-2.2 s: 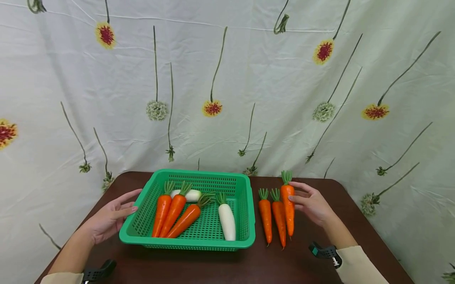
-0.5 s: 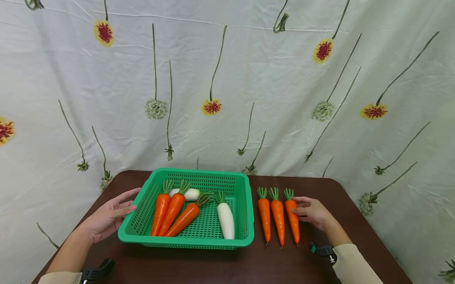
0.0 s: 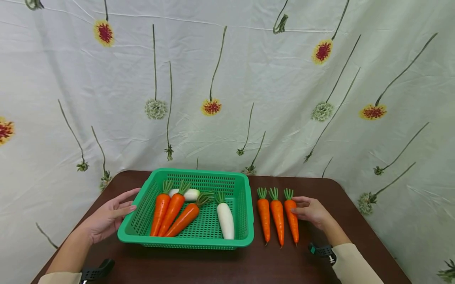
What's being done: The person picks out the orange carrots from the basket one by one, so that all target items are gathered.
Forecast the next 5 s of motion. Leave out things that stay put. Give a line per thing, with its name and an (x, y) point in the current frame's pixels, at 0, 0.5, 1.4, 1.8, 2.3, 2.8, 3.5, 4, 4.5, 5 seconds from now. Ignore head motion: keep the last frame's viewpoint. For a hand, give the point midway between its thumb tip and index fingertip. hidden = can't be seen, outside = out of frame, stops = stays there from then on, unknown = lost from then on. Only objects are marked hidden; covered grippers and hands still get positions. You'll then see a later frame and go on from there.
right hand: (281, 205) (277, 190) (240, 188) (219, 193) (202, 193) (187, 200) (181, 203) stops

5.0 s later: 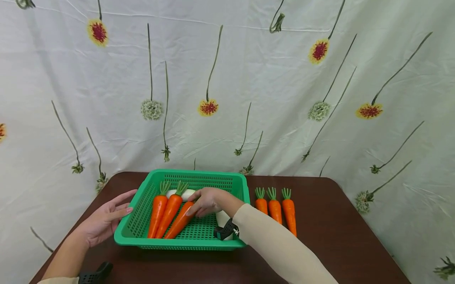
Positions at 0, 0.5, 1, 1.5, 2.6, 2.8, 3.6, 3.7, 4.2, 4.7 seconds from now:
orange carrot: (181, 219) (182, 215) (183, 213) (189, 211) (206, 199) (213, 197) (239, 194) (243, 195) (266, 200) (289, 205)
right hand: (178, 208) (177, 203) (176, 201) (176, 197) (195, 181) (201, 178) (229, 177) (234, 178) (256, 182) (278, 188)

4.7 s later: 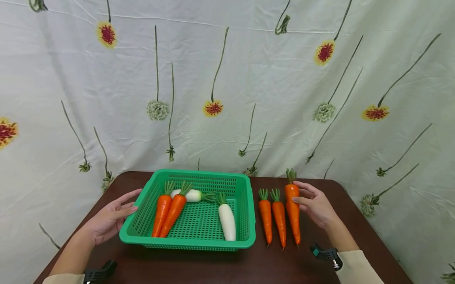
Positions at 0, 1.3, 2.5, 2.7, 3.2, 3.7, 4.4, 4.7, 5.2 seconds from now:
orange carrot: (294, 206) (305, 218) stops
right hand: (282, 190) (296, 206) (297, 195) (292, 193) (270, 194) (247, 193) (226, 192) (216, 190) (196, 186)

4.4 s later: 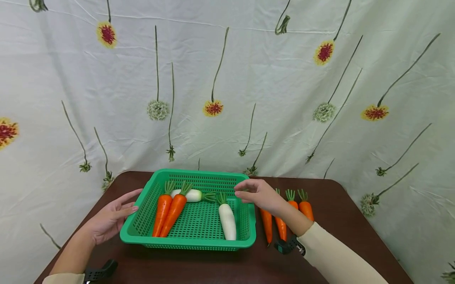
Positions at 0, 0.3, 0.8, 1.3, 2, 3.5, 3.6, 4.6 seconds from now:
orange carrot: (175, 211) (175, 211) (175, 211) (175, 211) (175, 211) (174, 211) (176, 211) (185, 206)
right hand: (226, 192) (216, 189) (196, 186) (183, 192) (173, 195) (166, 199) (166, 198) (172, 190)

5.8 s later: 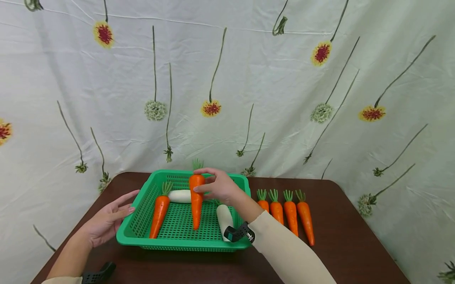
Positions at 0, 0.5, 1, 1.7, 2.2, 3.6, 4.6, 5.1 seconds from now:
orange carrot: (197, 198) (208, 198) (213, 203) (224, 208) (243, 210) (300, 208) (324, 215) (322, 216)
right hand: (185, 181) (198, 180) (202, 183) (214, 189) (235, 191) (290, 191) (312, 198) (310, 203)

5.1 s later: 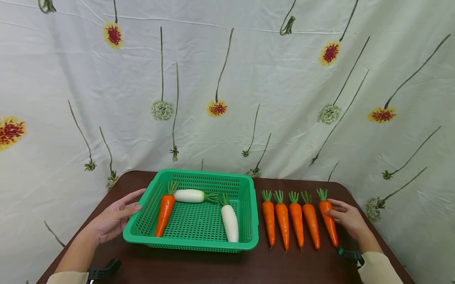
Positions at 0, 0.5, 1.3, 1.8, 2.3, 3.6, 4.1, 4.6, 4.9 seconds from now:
right hand: (316, 205) (314, 207) (314, 208) (314, 204) (310, 207) (276, 188) (256, 190) (239, 198) (230, 199)

